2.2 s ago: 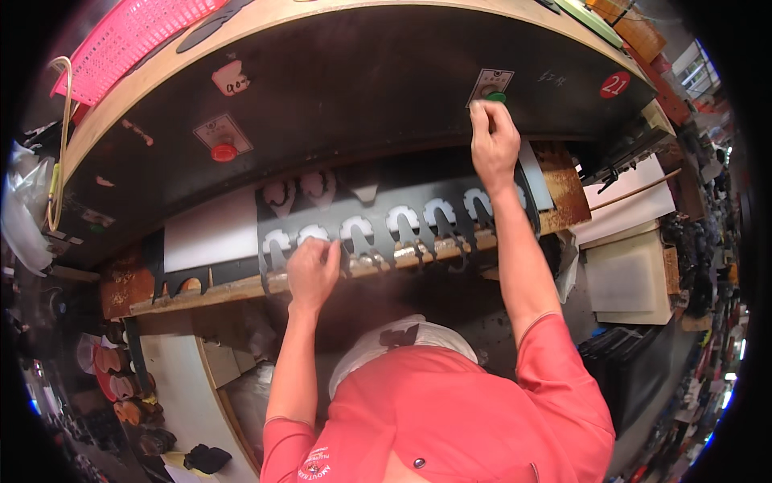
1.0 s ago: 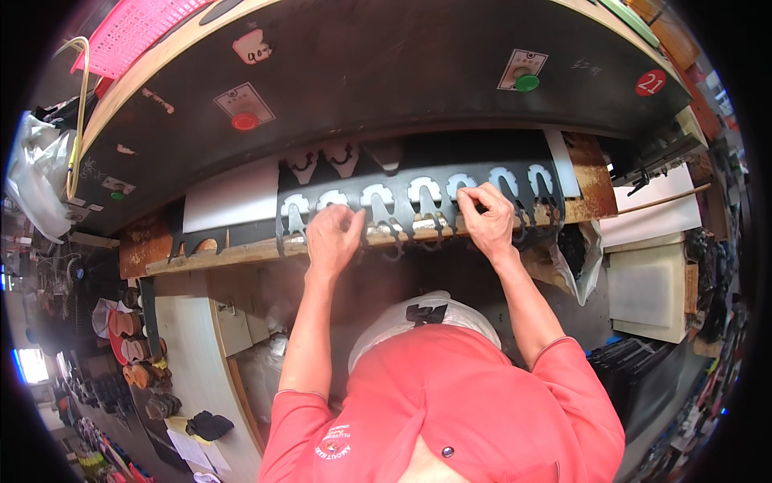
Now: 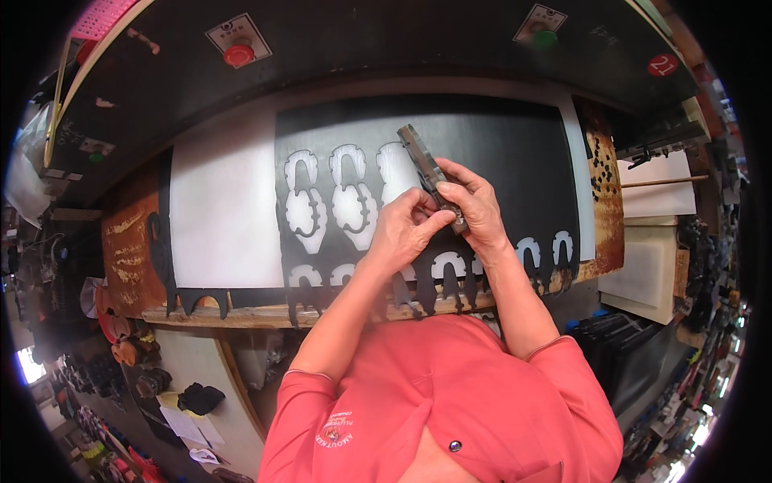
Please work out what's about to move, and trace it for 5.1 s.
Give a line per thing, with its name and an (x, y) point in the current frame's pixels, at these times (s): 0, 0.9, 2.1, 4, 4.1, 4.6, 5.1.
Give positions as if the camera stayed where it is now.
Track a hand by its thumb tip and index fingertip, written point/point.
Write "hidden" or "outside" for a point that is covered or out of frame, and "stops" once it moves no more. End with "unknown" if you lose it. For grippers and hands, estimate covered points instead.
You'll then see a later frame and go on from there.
metal cutting die: (431, 176) (448, 176) (448, 175) (461, 229) (461, 229) (455, 243) (494, 250)
black sheet with cutouts: (425, 199) (425, 199) (425, 199) (431, 219) (432, 225) (433, 250) (433, 256)
sliding press table with white cutting board: (372, 199) (372, 199) (372, 199) (374, 210) (377, 215) (379, 239) (378, 243)
left hand: (445, 215)/(431, 214) (190, 228)/(194, 230) (308, 249)/(309, 242) (404, 287)/(393, 294) (406, 297)/(394, 304) (410, 342)/(401, 349) (503, 290)/(483, 260)
right hand: (438, 186)/(433, 163) (458, 189)/(449, 161) (439, 210)/(451, 177) (504, 272)/(508, 265) (500, 276)/(505, 267) (444, 272)/(464, 235) (497, 264)/(492, 233)

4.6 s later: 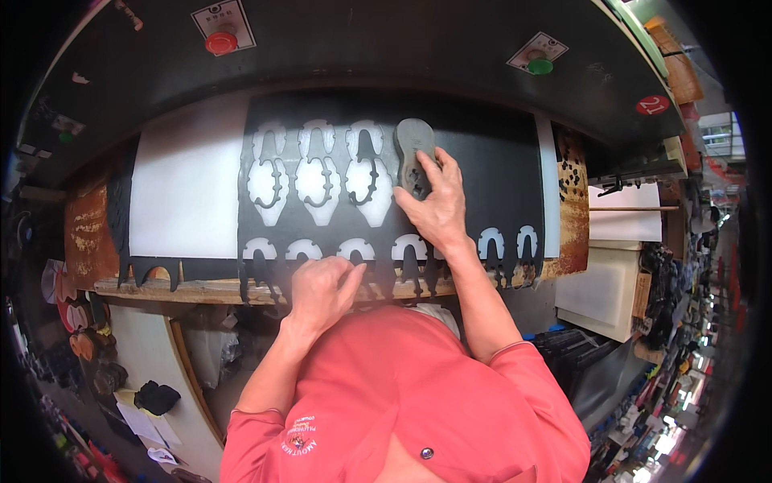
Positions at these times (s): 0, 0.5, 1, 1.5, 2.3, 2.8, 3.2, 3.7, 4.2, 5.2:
metal cutting die: (415, 157) (457, 166) (452, 171) (464, 171) (461, 170) (463, 162) (461, 163) (464, 180) (466, 188) (470, 204)
black sheet with cutouts: (391, 193) (390, 197) (390, 197) (390, 197) (390, 197) (390, 197) (390, 197) (394, 199) (391, 201) (396, 210)
black cut-out piece: hidden (441, 162) (396, 171) (166, 160) hidden hidden hidden hidden hidden hidden
left hand: (358, 267)/(347, 276) (467, 208)/(444, 181) (372, 176)/(372, 182) (154, 184)/(155, 187) (283, 175)/(278, 153) (294, 176)/(293, 156) (298, 195)/(299, 183) (382, 273)/(376, 280) (386, 238)/(372, 251) (382, 271)/(371, 283)
right hand: (401, 190)/(425, 154) (460, 178)/(455, 157) (457, 178)/(454, 158) (473, 177)/(468, 155) (462, 178)/(464, 158) (447, 192)/(462, 167) (444, 195)/(459, 168) (464, 174)/(476, 156) (529, 201)/(529, 207) (497, 257)/(497, 256)

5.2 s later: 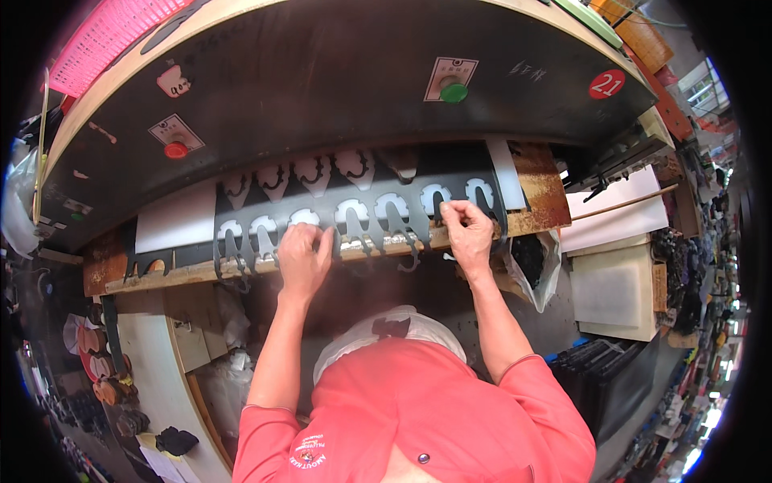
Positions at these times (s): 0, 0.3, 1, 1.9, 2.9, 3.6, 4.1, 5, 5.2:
metal cutting die: (399, 162) (397, 185) (432, 179) (449, 180) (441, 179) (441, 190) stops
black sheet with cutouts: (357, 199) (360, 229) (354, 226) (354, 226) (354, 226) (357, 239) (358, 247) (355, 238) (355, 234)
sliding press table with white cutting board: (323, 213) (325, 237) (319, 244) (319, 244) (319, 244) (325, 245) (323, 240) (322, 235) (326, 234)
black cut-out piece: hidden hidden (415, 172) (165, 202) hidden hidden hidden hidden hidden
left hand: (329, 232)/(319, 242) (335, 280)/(324, 291) (438, 208)/(426, 199) (163, 223)/(166, 228) (192, 217)/(191, 209) (339, 281)/(329, 289) (331, 260)/(319, 275) (332, 266)/(321, 280) (334, 270)/(322, 287)
right hand: (439, 207)/(441, 208) (393, 211)/(414, 176) (438, 185)/(434, 171) (458, 185)/(447, 174) (433, 206)/(445, 178) (453, 175)/(462, 163) (459, 220)/(462, 223) (444, 255)/(447, 258) (447, 237)/(453, 230)

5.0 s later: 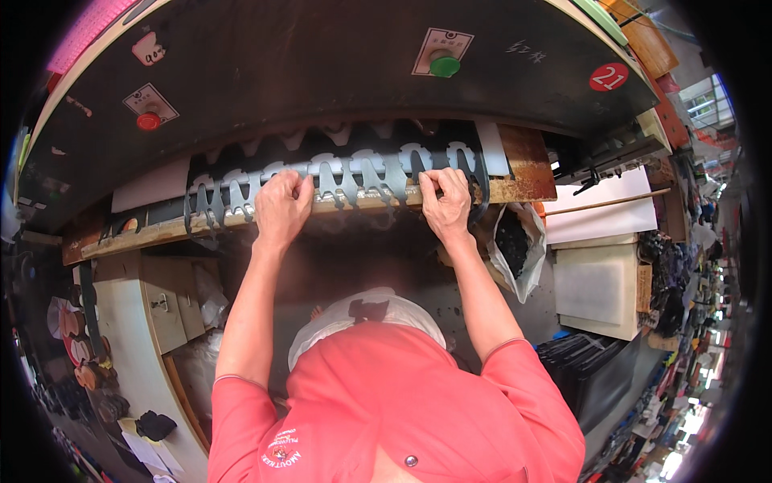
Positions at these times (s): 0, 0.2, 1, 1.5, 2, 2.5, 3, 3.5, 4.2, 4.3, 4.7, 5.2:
metal cutting die: (425, 126) (425, 126) (445, 116) (454, 117) (463, 123) (473, 123) (452, 121) (442, 121) (501, 141) (498, 138) (457, 118) (453, 121)
black cut-out piece: hidden hidden hidden (440, 112) (295, 90) (116, 164) hidden hidden hidden hidden hidden hidden
left hand: (308, 179)/(295, 193) (310, 183)/(295, 199) (379, 161)/(363, 164) (433, 123)/(430, 128) (280, 110)/(283, 118) (111, 180)/(113, 185) (118, 174)/(109, 181) (253, 118)/(250, 101) (242, 119)/(240, 107) stops
right hand: (423, 176)/(425, 178) (426, 158)/(432, 153) (442, 109)/(447, 101) (458, 105)/(457, 101) (466, 114)/(465, 108) (469, 121)/(473, 109) (443, 119)/(458, 105) (446, 138)/(456, 107) (520, 119)/(494, 119) (510, 115)/(495, 116) (477, 119)/(449, 97) (429, 135)/(465, 103)

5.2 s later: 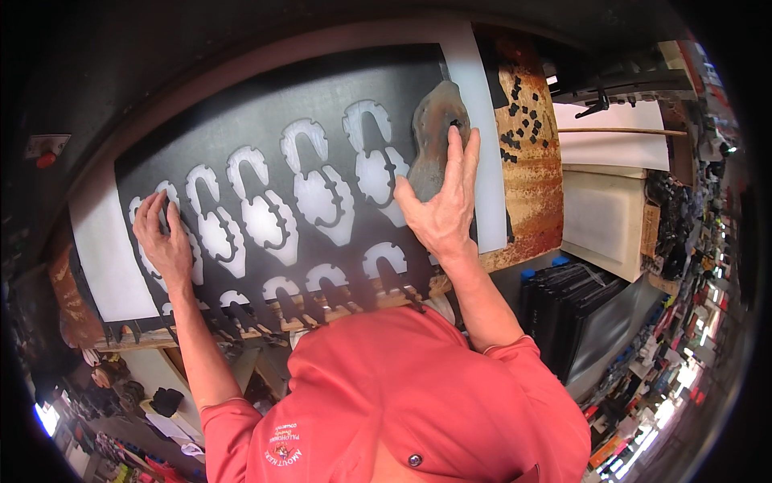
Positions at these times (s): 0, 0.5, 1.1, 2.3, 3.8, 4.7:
metal cutting die: (437, 140) (426, 137) (430, 138) hidden (440, 137) (449, 203)
black sheet with cutouts: (296, 193) (296, 193) (296, 193) (307, 218) (291, 193) (291, 193)
left hand: (171, 206)/(163, 192) (172, 208)/(164, 192) (176, 241)/(173, 230) (284, 266)/(271, 288) (308, 135)/(295, 103) (413, 165)/(412, 113)
right hand: (402, 182)/(454, 128) (420, 184)/(446, 121) (421, 185)/(447, 140) (386, 257)/(390, 261) (423, 132)/(448, 92) (460, 204)/(447, 143)

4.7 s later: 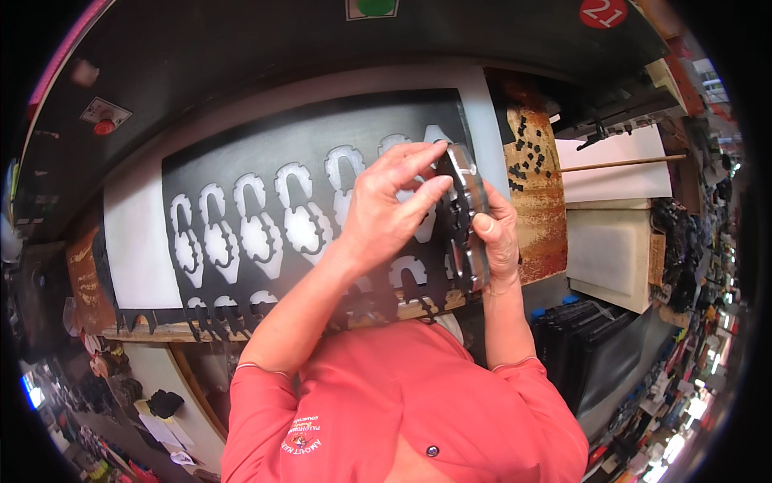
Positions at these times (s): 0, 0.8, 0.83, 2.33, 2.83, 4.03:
metal cutting die: (466, 217) (450, 182) (441, 188) (480, 168) (474, 166) (442, 181)
black sheet with cutouts: (320, 215) (320, 215) (320, 215) (320, 215) (320, 215) (309, 242)
black cut-out piece: (451, 215) (220, 183) (227, 189) (104, 259) stops
left hand: (437, 183)/(438, 140) (217, 246)/(216, 240) (223, 252)/(225, 245) (110, 278)/(107, 270) (140, 233)/(137, 221) (338, 251)/(328, 250)
right hand: (474, 216)/(464, 169) (475, 195)/(462, 147) (470, 204)/(440, 171) (481, 178)/(489, 171) (450, 180)/(492, 165) (425, 208)/(455, 165)

